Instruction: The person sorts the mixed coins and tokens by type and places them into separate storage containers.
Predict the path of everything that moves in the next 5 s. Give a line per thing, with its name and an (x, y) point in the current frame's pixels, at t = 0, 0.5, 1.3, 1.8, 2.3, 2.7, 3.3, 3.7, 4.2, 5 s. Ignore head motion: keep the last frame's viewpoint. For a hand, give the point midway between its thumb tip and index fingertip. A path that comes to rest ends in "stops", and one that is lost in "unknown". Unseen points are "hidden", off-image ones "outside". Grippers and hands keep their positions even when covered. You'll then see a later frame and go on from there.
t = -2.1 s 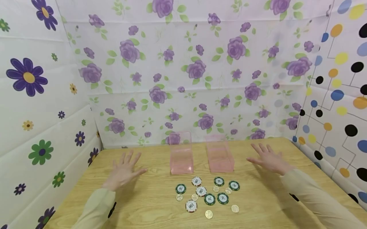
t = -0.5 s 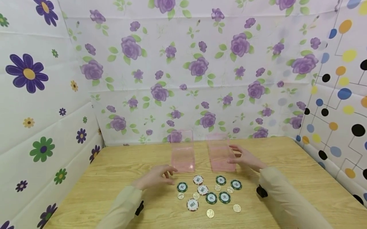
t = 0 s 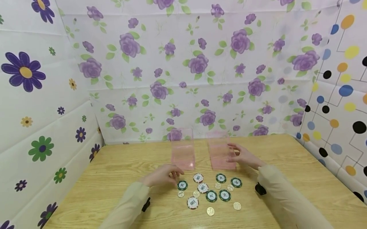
green poker chip: (182, 185) (182, 185) (183, 186) (184, 184) (186, 179) (195, 169) (207, 156) (215, 153) (218, 155) (217, 163)
left hand: (178, 177) (181, 180) (181, 183) (182, 182) (184, 179) (192, 168) (205, 158) (212, 154) (216, 154) (212, 157)

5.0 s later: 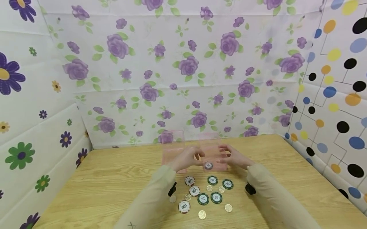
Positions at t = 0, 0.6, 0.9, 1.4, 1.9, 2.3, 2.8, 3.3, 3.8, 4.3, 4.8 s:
white poker chip: (190, 181) (190, 181) (190, 181) (190, 181) (190, 181) (190, 181) (190, 182) (189, 183) (188, 183) (190, 178) (195, 165)
left hand: (203, 160) (192, 172) (188, 176) (188, 177) (189, 178) (189, 178) (189, 181) (188, 181) (186, 182) (189, 177) (193, 166)

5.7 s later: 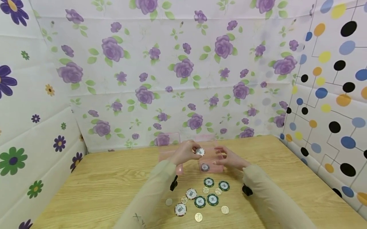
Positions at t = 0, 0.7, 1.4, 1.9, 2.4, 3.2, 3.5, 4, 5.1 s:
white poker chip: (200, 152) (205, 153) (206, 163) stops
left hand: (199, 152) (204, 153) (204, 156) (202, 167) (197, 177) (190, 187) stops

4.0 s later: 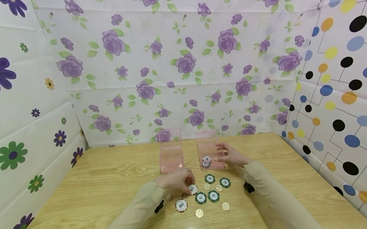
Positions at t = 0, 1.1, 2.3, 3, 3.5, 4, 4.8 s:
white poker chip: (193, 189) (193, 186) (202, 159) (207, 153) (208, 153) (214, 160) (214, 160)
left hand: (190, 187) (190, 184) (199, 159) (205, 153) (207, 152) (207, 149) (204, 163)

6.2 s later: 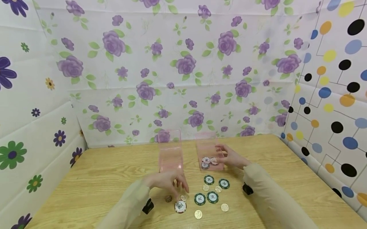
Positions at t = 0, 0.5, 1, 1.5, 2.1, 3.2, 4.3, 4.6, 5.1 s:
white poker chip: (180, 206) (180, 206) (180, 206) (181, 206) (182, 207) (186, 202) (190, 185) (192, 177) (197, 166)
left hand: (181, 192) (181, 198) (181, 204) (181, 203) (181, 202) (185, 200) (188, 185) (190, 177) (196, 166)

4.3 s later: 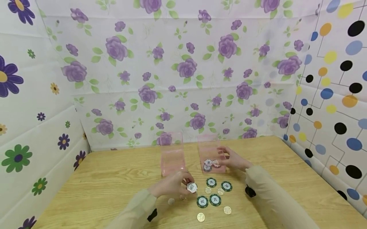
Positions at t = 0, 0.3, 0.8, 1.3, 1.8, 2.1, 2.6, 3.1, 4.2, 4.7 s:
white poker chip: (192, 188) (193, 179) (199, 168) (201, 158) (204, 154) (206, 154) (207, 163) stops
left hand: (190, 187) (192, 179) (197, 168) (200, 158) (203, 155) (205, 154) (206, 152) (210, 161) (207, 174) (208, 179)

